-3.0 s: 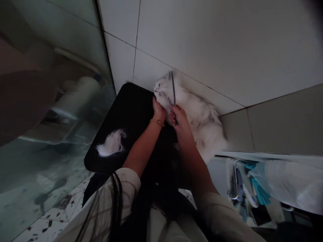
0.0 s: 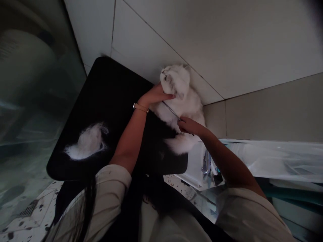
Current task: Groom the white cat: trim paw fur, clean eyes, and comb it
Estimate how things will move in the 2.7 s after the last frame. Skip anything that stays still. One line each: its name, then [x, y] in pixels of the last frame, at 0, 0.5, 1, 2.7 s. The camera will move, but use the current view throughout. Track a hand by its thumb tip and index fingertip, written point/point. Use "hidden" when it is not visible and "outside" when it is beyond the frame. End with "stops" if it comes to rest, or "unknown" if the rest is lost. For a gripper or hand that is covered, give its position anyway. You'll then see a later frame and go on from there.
metal grooming comb: [173, 112] [173, 118] [164, 91] [194, 104]
left hand: [160, 73]/[161, 70] [165, 94]/[170, 86] [162, 104]/[162, 107] [173, 110]/[169, 112]
right hand: [177, 127]/[180, 128] [182, 130]/[188, 131] [169, 102]/[176, 105] [189, 120]/[189, 127]

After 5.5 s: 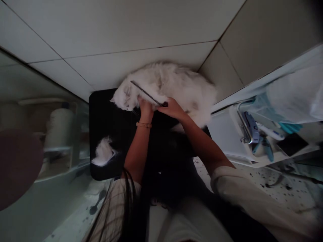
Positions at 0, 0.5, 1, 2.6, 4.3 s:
metal grooming comb: [148, 94] [149, 93] hidden [197, 87] [166, 100]
left hand: [150, 94]/[147, 91] [142, 90]/[146, 103] [151, 105]/[147, 103] [134, 117]/[133, 113] [146, 108]/[149, 108]

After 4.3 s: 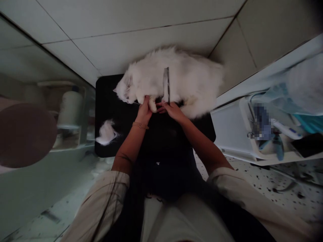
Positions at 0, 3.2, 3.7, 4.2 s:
metal grooming comb: [168, 86] [177, 79] [185, 83] hidden
white long-haired cat: [172, 77] hidden [162, 75] [164, 74]
right hand: [161, 100]/[155, 108] [191, 70]/[193, 67] [206, 83]/[206, 84] unknown

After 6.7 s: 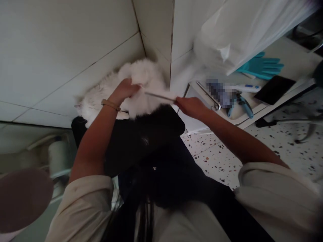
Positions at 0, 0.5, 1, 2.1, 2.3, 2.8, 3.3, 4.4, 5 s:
metal grooming comb: [161, 97] [161, 108] [157, 105] [159, 126] [167, 96] [156, 109] [158, 132] [147, 130] [149, 89]
tuft of loose white fur: hidden hidden hidden [159, 124] [168, 97] [162, 114] [155, 131] [145, 129] [146, 136]
right hand: [175, 105]/[177, 104] [171, 116]/[172, 117] [171, 114]/[171, 113] [173, 133]/[172, 132] [175, 108]/[175, 112] [166, 119]/[169, 123] [170, 136]/[176, 139] [159, 133]/[160, 133] [161, 97]/[162, 95]

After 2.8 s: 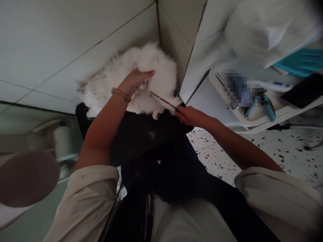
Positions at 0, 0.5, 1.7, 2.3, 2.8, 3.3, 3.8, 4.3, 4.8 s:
metal grooming comb: [166, 101] [165, 127] [153, 124] [159, 78] [153, 139] [154, 73] [157, 121] [157, 75] [153, 140]
white long-haired cat: [132, 79] [131, 78] [132, 80] [135, 83] [136, 79] [135, 83] [138, 81] [137, 86] [143, 86]
tuft of loose white fur: [171, 108] [163, 126] [152, 122] [152, 129] [152, 137] [154, 128] [156, 119] [154, 129] [151, 139]
left hand: [154, 74]/[152, 75] [158, 85]/[159, 83] [153, 74]/[149, 78] [147, 75]/[137, 80] [147, 66]/[137, 73] [148, 69]/[136, 75] [153, 74]/[147, 78] [154, 75]/[145, 82] [154, 77]/[153, 84]
right hand: [175, 114]/[179, 118] [179, 133]/[184, 137] [166, 128]/[167, 128] [173, 89]/[173, 86] [171, 130]/[169, 130] [171, 82]/[171, 82] [175, 121]/[172, 120] [166, 84]/[164, 85] [167, 137]/[168, 137]

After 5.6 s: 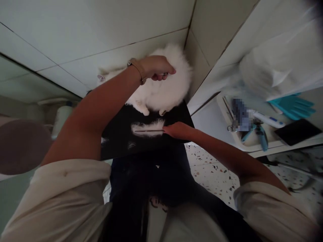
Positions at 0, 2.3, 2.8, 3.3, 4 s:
metal grooming comb: [150, 130] [159, 148] [166, 125] [138, 117] [133, 115]
white long-haired cat: [154, 84] [145, 84] stops
tuft of loose white fur: [149, 128] [157, 146] [164, 124] [140, 117] [136, 116]
left hand: [175, 73]/[168, 79] [185, 103]/[187, 99] [149, 150]/[155, 146] [131, 120]/[137, 117] [130, 119]/[134, 123]
right hand: [166, 130]/[166, 128] [171, 144]/[173, 144] [159, 142]/[163, 142] [134, 137]/[138, 136] [134, 134]/[139, 141]

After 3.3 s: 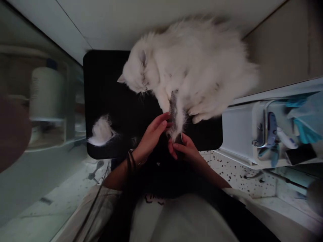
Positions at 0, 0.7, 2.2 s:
metal grooming comb: [175, 116] [171, 113] [144, 134]
tuft of loose white fur: [178, 118] [177, 116] [117, 125]
left hand: [168, 120]/[170, 114] [175, 122]/[171, 125] [111, 135]/[100, 128]
right hand: [171, 145]/[171, 141] [174, 142]/[169, 146] [144, 151]/[146, 152]

